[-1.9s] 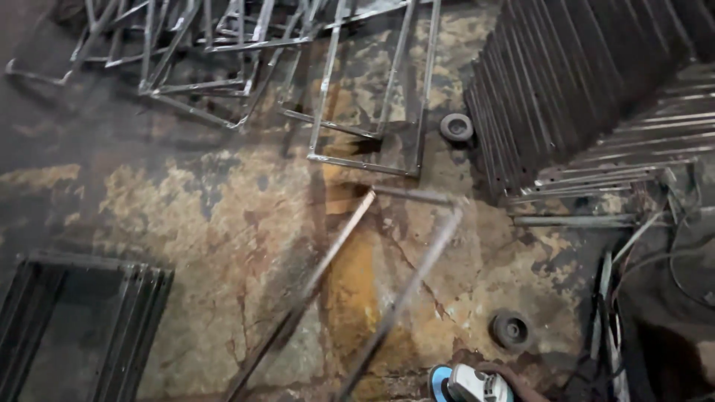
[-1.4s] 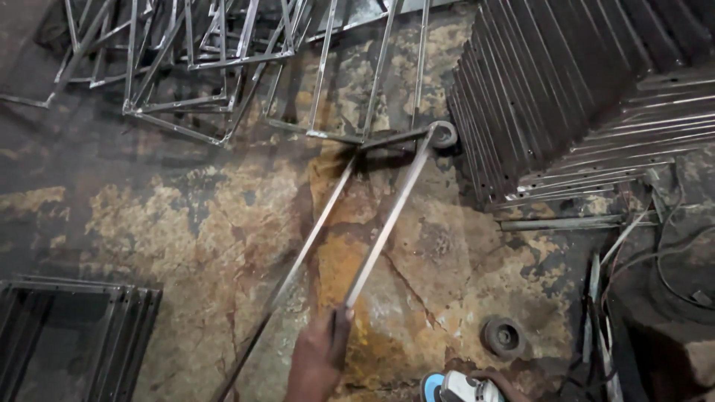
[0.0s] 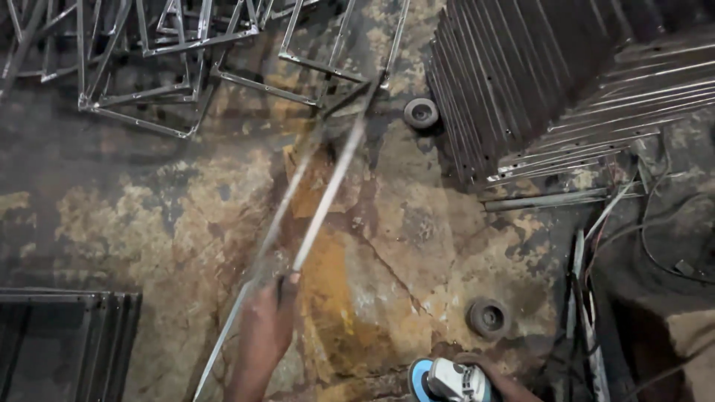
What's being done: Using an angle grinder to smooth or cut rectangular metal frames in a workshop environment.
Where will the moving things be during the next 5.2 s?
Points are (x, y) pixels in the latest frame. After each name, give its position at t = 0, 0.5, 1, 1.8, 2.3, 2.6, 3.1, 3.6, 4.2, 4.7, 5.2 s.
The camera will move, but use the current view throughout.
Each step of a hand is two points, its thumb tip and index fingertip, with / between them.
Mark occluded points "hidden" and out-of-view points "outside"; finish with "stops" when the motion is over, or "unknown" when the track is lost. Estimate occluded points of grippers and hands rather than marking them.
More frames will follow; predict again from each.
rectangular metal frame: (293, 246) (275, 242) (284, 263) (256, 401) (289, 375) (295, 370) outside stops
angle grinder with blue disc: hidden hidden outside (458, 291) (463, 306) (466, 316) (471, 334) (445, 320) (443, 313) stops
left hand: (295, 280)/(291, 292) (280, 249)/(279, 264) (261, 303)/(262, 308) outside outside outside outside/(448, 397) (474, 342)/(481, 332) (483, 333)/(493, 325) (479, 330)/(487, 318) (481, 330)/(486, 312)

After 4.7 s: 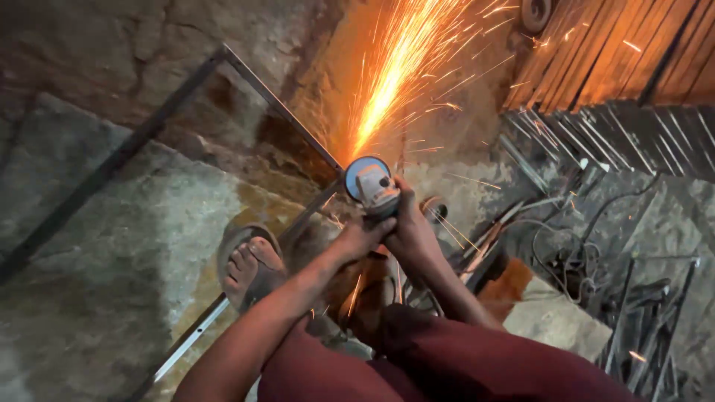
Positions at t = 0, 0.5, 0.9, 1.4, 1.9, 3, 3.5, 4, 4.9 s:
angle grinder with blue disc: (377, 193) (376, 191) (374, 189) (376, 195) (379, 201) (366, 204) (368, 206) (361, 196) (369, 200)
left hand: (390, 222)/(391, 217) (397, 223)/(398, 212) (396, 223)/(397, 216) (396, 229)/(398, 220) (397, 232)/(397, 224) (388, 238)/(389, 233) (389, 238)/(391, 226) (383, 231)/(382, 220) (390, 236)/(391, 237)
right hand: (379, 227)/(399, 176) (376, 226)/(401, 175) (380, 231)/(400, 179) (382, 232)/(400, 183) (376, 237)/(399, 187) (374, 243)/(393, 191) (375, 242)/(391, 191) (371, 233)/(392, 183) (368, 246)/(392, 192)

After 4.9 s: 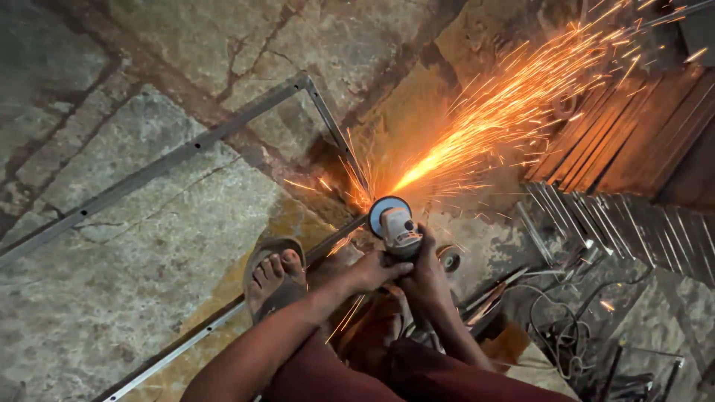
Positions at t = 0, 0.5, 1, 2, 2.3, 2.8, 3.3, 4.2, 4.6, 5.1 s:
angle grinder with blue disc: (399, 232) (402, 229) (397, 227) (398, 229) (394, 229) (392, 226) (385, 228) (394, 218) (393, 217) (366, 175)
left hand: (412, 270)/(409, 272) (412, 266)/(410, 262) (407, 267)/(407, 253) (407, 262)/(403, 251) (403, 269)/(399, 255) (401, 267)/(398, 260) (395, 267)/(396, 257) (400, 256)/(386, 243) (401, 251)/(391, 249) (380, 203)/(375, 189)
right hand: (393, 275)/(425, 228) (395, 268)/(426, 224) (399, 266)/(426, 222) (396, 263)/(421, 220) (400, 265)/(425, 224) (397, 262)/(421, 221) (389, 263)/(418, 221) (395, 255)/(423, 214) (393, 243)/(422, 204) (371, 202)/(395, 155)

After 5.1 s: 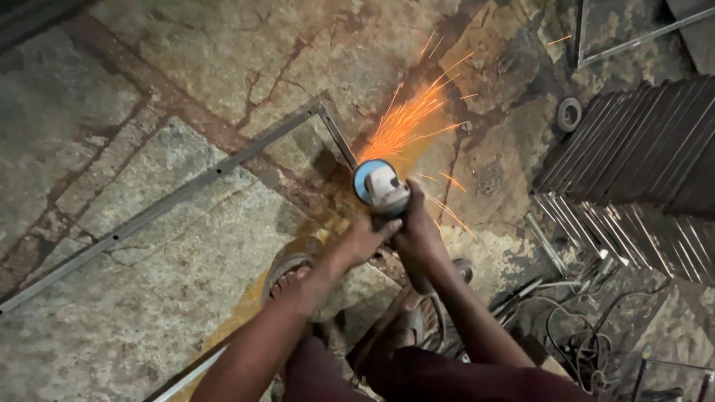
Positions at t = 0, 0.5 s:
left hand: (399, 220)/(394, 207) (408, 227)/(405, 218)

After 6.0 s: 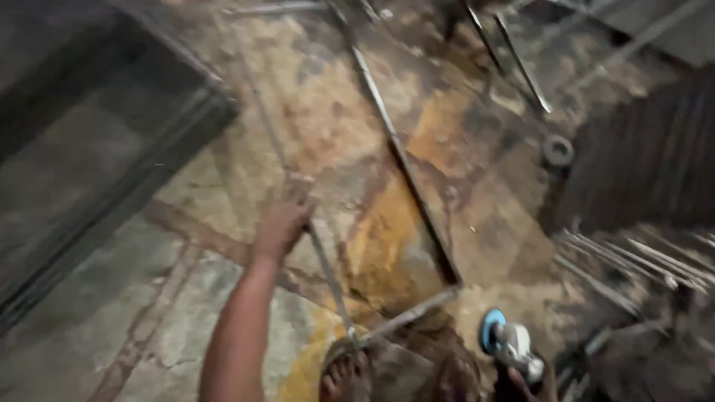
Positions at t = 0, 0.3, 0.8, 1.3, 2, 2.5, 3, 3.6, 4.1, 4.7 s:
rectangular metal frame: (346, 162) (351, 190) (397, 214) (403, 232) (393, 266) stops
angle grinder with blue disc: (514, 348) (520, 371) (532, 357) (542, 360) (522, 367) (514, 365) (513, 364) (515, 363) (510, 354) (517, 367)
left hand: (308, 223)/(316, 207) (348, 287)/(351, 272) (407, 322)/(408, 313) (411, 358)/(395, 348) outside/(531, 398) (536, 398)/(530, 383) outside/(537, 400) outside/(531, 392) (534, 399)/(534, 391) outside/(535, 399)
right hand: (513, 396)/(530, 371) (522, 392)/(542, 365) (530, 384)/(548, 352) (538, 390)/(558, 353) outside/(542, 354) (526, 401)/(539, 350) (511, 396)/(533, 354) (518, 395)/(538, 347) (514, 392)/(533, 349) (518, 396)/(537, 353)

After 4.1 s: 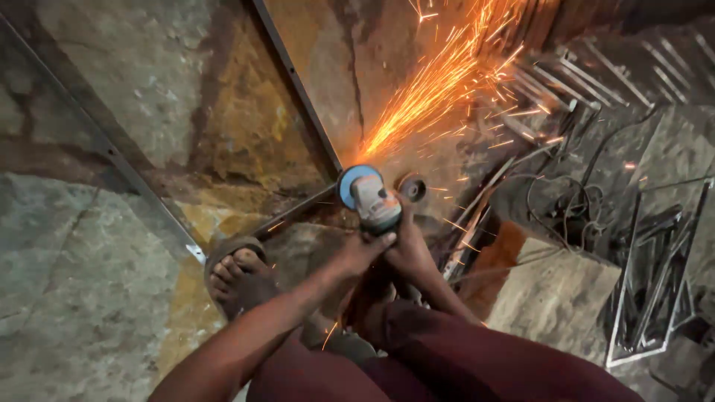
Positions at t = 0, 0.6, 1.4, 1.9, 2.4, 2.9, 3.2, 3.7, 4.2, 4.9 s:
angle grinder with blue disc: (373, 202) (379, 213) (375, 210) (375, 211) (377, 217) (373, 219) (367, 212) (367, 210) (362, 197) (380, 209)
left hand: (391, 239)/(391, 230) (392, 243)/(391, 234) (393, 244)/(394, 239) (392, 247)/(390, 245) (392, 250)/(389, 246) (387, 252)/(385, 247) (385, 250)/(384, 242) (385, 246)/(384, 235) (383, 238)/(379, 224) (391, 244)/(390, 232)
right hand: (373, 240)/(396, 196) (377, 243)/(399, 199) (373, 243)/(398, 201) (375, 247)/(396, 204) (377, 253)/(394, 211) (373, 250)/(393, 204) (375, 248)/(390, 201) (368, 246)/(388, 201) (366, 237)/(390, 192) (373, 244)/(396, 198)

